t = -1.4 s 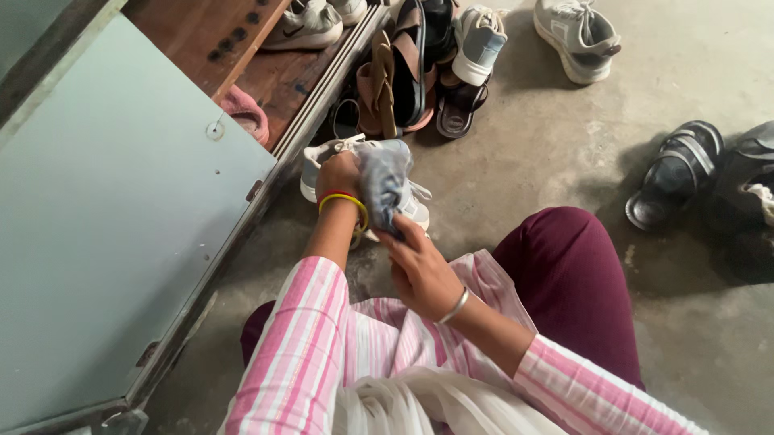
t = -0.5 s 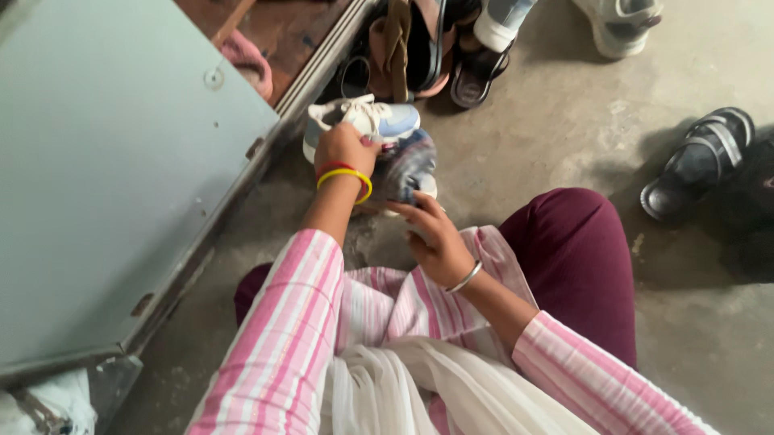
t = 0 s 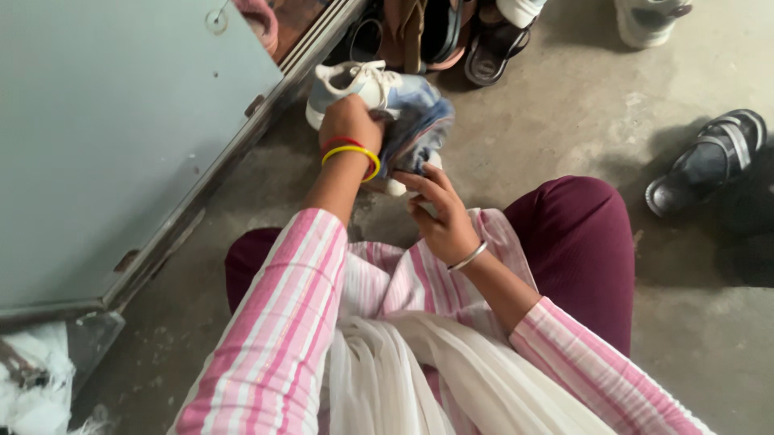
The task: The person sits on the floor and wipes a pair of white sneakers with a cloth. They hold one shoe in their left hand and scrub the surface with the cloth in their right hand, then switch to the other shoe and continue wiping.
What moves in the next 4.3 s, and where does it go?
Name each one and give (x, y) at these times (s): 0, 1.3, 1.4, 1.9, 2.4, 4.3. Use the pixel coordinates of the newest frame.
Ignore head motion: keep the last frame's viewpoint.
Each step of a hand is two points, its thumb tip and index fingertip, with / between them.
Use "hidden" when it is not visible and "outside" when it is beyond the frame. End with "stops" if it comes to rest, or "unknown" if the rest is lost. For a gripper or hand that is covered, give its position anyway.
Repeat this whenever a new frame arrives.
white-grey sneaker with maroon heel tab: (394, 169) (387, 132) (389, 135) (392, 137) (391, 141) (385, 145)
blue-grey checked cloth: (417, 135) (551, 40) (631, 0) outside (615, 3) (576, 89)
left hand: (383, 118)/(371, 118) (405, 160)/(410, 158) (407, 161)/(414, 159) (403, 165)/(411, 159) (409, 167)/(416, 162) (396, 167)/(403, 164)
right hand: (424, 214)/(413, 188) (539, 115)/(543, 94) (538, 119)/(566, 82) (529, 116)/(550, 80) (512, 136)/(547, 97) (505, 152)/(514, 145)

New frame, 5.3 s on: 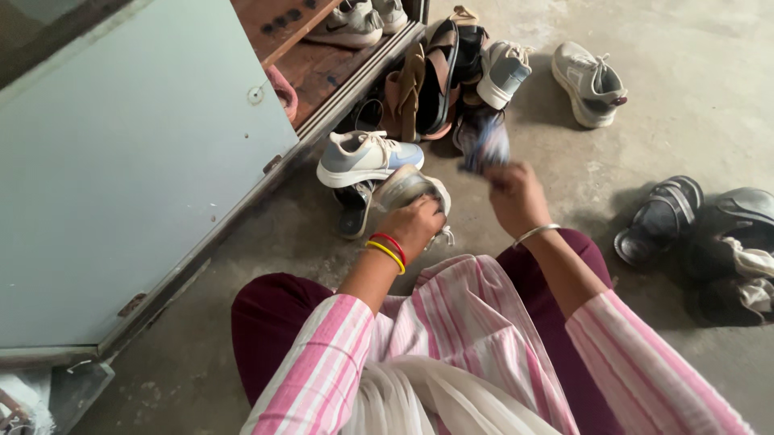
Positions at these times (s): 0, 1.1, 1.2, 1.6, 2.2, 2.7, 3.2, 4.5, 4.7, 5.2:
white-grey sneaker with maroon heel tab: (414, 196) (443, 220) (443, 237) (447, 214) (421, 186) (396, 183) (397, 201) (393, 202) (398, 206) (410, 199)
blue-grey checked cloth: (486, 145) (501, 169) (516, 155) (478, 169) (454, 227) (435, 260) (428, 253) (406, 168) (398, 177) (408, 124)
left hand: (435, 223)/(437, 220) (447, 211)/(443, 202) (439, 199)/(432, 199) (446, 184)/(444, 196) (393, 176)/(397, 181) (363, 197)/(366, 190) (354, 210)/(360, 202) (362, 210)/(367, 204) (370, 211)/(372, 204) (379, 198)/(391, 199)
right hand: (493, 197)/(482, 188) (521, 181)/(519, 165) (532, 172)/(531, 154) (485, 210)/(479, 178) (461, 223)/(463, 217) (442, 250)/(439, 237) (440, 253)/(435, 241) (431, 193)/(425, 184) (428, 207)/(424, 191) (439, 180)/(432, 167)

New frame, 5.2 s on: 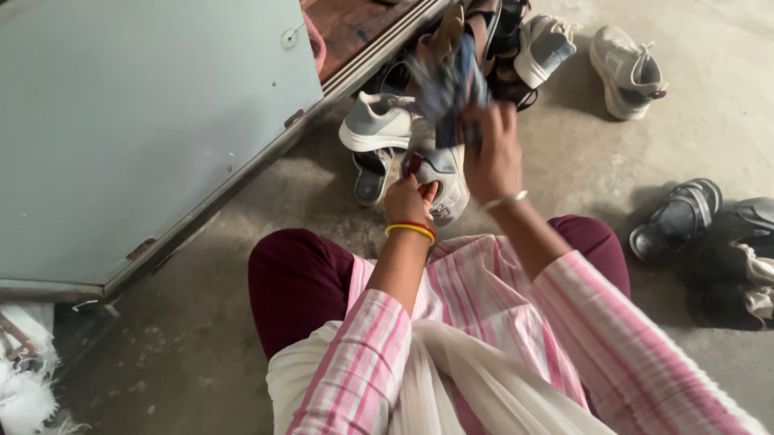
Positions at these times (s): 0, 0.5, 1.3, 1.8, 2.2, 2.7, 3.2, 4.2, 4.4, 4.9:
white-grey sneaker with maroon heel tab: (438, 172) (439, 168) (432, 167) (431, 166) (440, 173) (453, 171) (470, 167) (422, 199) stops
blue-grey checked cloth: (452, 91) (475, 81) (457, 222) (462, 207) (482, 77) (507, 107) (537, 168) (468, 235) (488, 171) (468, 186)
left hand: (407, 168)/(418, 171) (410, 164)/(417, 164) (398, 166)/(407, 166) (398, 170)/(407, 169) (408, 172)/(415, 170) (426, 169)/(432, 167) (452, 147)/(453, 150) (405, 159)/(401, 156) (409, 149)/(404, 148) (408, 151)/(405, 146)
right hand: (476, 155)/(471, 139) (494, 149)/(493, 131) (464, 230)/(454, 215) (469, 217)/(465, 198) (505, 146)/(499, 127) (519, 159)/(520, 138) (556, 192)/(551, 171) (480, 232)/(471, 221) (496, 208)/(490, 188) (478, 216)/(473, 199)

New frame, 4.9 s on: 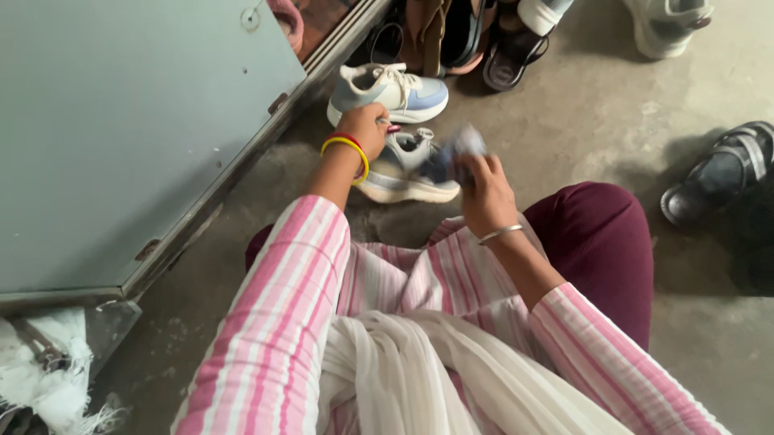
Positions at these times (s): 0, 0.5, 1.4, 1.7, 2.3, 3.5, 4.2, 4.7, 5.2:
white-grey sneaker with maroon heel tab: (403, 172) (408, 174) (392, 172) (386, 193) (380, 186) (393, 180) (431, 157) (436, 157) (416, 160)
blue-grey checked cloth: (452, 157) (481, 120) (437, 216) (443, 219) (443, 95) (435, 75) (529, 11) outside (463, 31)
left hand: (388, 124)/(385, 119) (402, 139)/(405, 131) (356, 175)/(360, 173) (353, 197)/(353, 191) (378, 196)/(373, 195) (394, 204)/(390, 200) (417, 184)/(421, 187) (417, 180)/(420, 184) (400, 188)/(401, 187)
right hand: (465, 190)/(459, 172) (486, 169)/(479, 154) (461, 233)/(441, 217) (468, 232)/(449, 217) (460, 140)/(454, 123) (472, 118)/(452, 106) (501, 119)/(508, 100) (532, 103)/(540, 74) (492, 114)/(492, 95)

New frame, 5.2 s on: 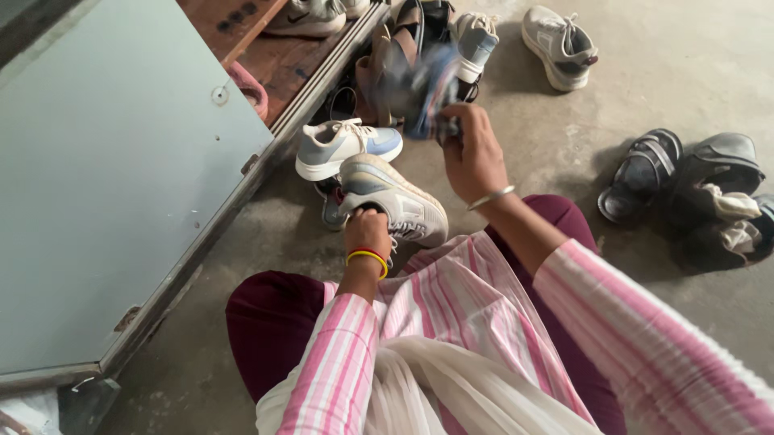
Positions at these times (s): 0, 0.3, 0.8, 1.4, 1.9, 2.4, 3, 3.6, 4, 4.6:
white-grey sneaker with maroon heel tab: (393, 202) (388, 199) (389, 203) (370, 219) (388, 234) (398, 218) (392, 211) (385, 209) (388, 207) (386, 213)
blue-grey checked cloth: (420, 91) (433, 239) (432, 258) (430, 232) (421, 245) (418, 260) (413, 264) (426, 176) (403, 191) (399, 189)
left hand: (382, 228)/(382, 228) (379, 227)/(381, 228) (382, 238)/(381, 232) (374, 236)/(369, 233) (382, 237)/(377, 242) (390, 252)/(378, 222) (369, 255)/(374, 217) (375, 245)/(393, 220) (383, 240)/(393, 222) (378, 251)/(395, 222)
right hand: (454, 153)/(452, 138) (443, 234)/(440, 225) (445, 234)/(442, 229) (444, 212)/(435, 206) (447, 230)/(430, 222) (452, 243)/(437, 235) (448, 244)/(435, 238) (444, 163)/(437, 157) (426, 179)/(414, 180) (426, 177)/(412, 174)

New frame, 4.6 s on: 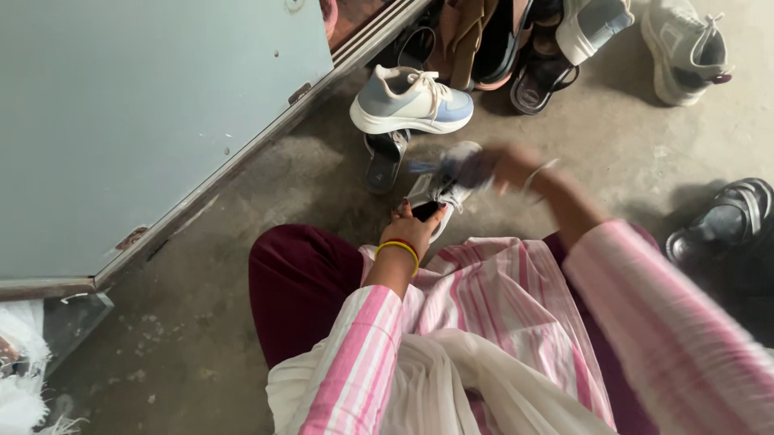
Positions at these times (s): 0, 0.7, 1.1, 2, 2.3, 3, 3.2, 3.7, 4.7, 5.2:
white-grey sneaker with maroon heel tab: (438, 193) (443, 190) (446, 196) (451, 192) (454, 194) (506, 176) (490, 170) (463, 158) (454, 160) (465, 154)
blue-grey checked cloth: (460, 170) (564, 80) (487, 204) (523, 178) (554, 162) outside (507, 222) (481, 193) (651, 53) (648, 11)
left hand: (418, 233)/(444, 207) (418, 236)/(442, 206) (419, 231)/(438, 208) (418, 230)/(419, 219) (428, 221)/(429, 222) (490, 132)/(486, 148) (469, 131)/(461, 144) (429, 130)/(431, 140) (408, 130)/(422, 151) (422, 130)/(436, 151)
right hand: (497, 165)/(480, 157) (577, 114)/(579, 107) (522, 202)/(521, 187) (495, 217)/(496, 199) (568, 168)/(565, 162) (685, 128)/(701, 101) (531, 223)/(519, 201) (512, 204)/(510, 191) (574, 139)/(590, 121) (619, 113)/(621, 82)

